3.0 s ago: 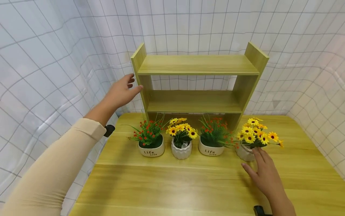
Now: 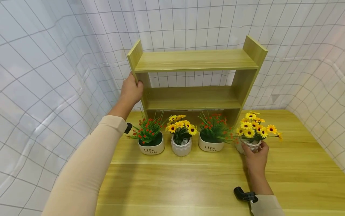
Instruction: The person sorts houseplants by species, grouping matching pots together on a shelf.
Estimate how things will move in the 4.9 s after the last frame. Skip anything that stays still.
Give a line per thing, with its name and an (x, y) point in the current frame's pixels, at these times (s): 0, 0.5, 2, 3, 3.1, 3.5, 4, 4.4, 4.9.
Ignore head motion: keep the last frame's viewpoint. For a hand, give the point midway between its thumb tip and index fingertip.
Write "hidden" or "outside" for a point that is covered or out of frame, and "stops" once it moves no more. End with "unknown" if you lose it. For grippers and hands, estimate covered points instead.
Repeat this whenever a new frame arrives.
yellow daisies in white ribbed pot with twine: (251, 136) (251, 135) (264, 114) (271, 69) (269, 66) (261, 50) (255, 37) (247, 35) (239, 34)
right hand: (246, 141) (247, 141) (260, 121) (265, 80) (265, 76) (257, 62) (248, 48) (241, 46) (234, 43)

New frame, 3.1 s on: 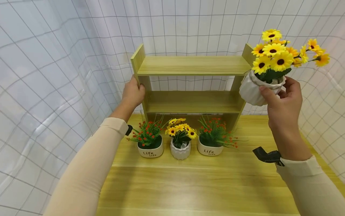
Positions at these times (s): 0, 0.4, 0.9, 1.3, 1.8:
yellow daisies in white ribbed pot with twine: (268, 72) (260, 58) (254, 45) (247, 42) (239, 41)
right hand: (264, 81) (256, 68) (248, 55) (241, 53) (234, 50)

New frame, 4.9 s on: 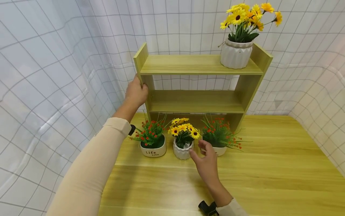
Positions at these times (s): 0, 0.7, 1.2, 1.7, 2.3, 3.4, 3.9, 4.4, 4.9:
yellow daisies in white ribbed pot: (183, 140) (183, 140) (183, 140) (182, 139) (180, 137) (180, 138) (180, 136) (182, 131) (185, 123)
right hand: (188, 145) (182, 148) (181, 147) (178, 145) (176, 142) (176, 142) (177, 141) (178, 137) (182, 129)

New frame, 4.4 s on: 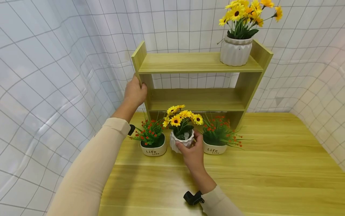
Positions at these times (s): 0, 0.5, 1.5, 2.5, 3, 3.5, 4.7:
yellow daisies in white ribbed pot: (182, 130) (184, 121) (193, 80) (185, 41) (176, 39) (172, 36) (169, 35)
right hand: (178, 136) (181, 128) (190, 89) (181, 53) (173, 48) (169, 44) (166, 43)

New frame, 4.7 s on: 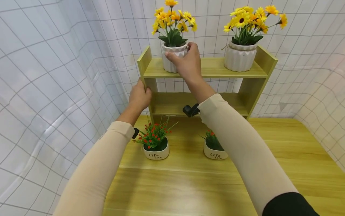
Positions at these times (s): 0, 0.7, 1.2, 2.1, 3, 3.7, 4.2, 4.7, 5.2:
red-flowered grass in oval 'Life' pot: (217, 142) (217, 142) (217, 142) (217, 142) (219, 138) (219, 135) (219, 134) (221, 134) (222, 137)
right hand: (171, 48) (193, 83) (206, 125) (215, 156) (218, 148) (214, 139) (213, 137) (218, 139) (219, 142)

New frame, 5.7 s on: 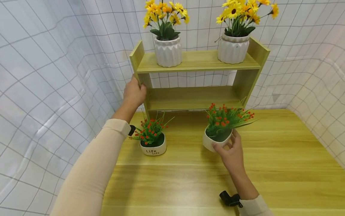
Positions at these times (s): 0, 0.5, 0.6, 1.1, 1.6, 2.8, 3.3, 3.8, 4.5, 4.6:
red-flowered grass in oval 'Life' pot: (220, 128) (224, 113) (226, 109) (227, 95) (224, 91) (224, 86) stops
right hand: (217, 134) (222, 120) (223, 116) (223, 102) (221, 95) (219, 90) (219, 94) (206, 109) (178, 124) (175, 125)

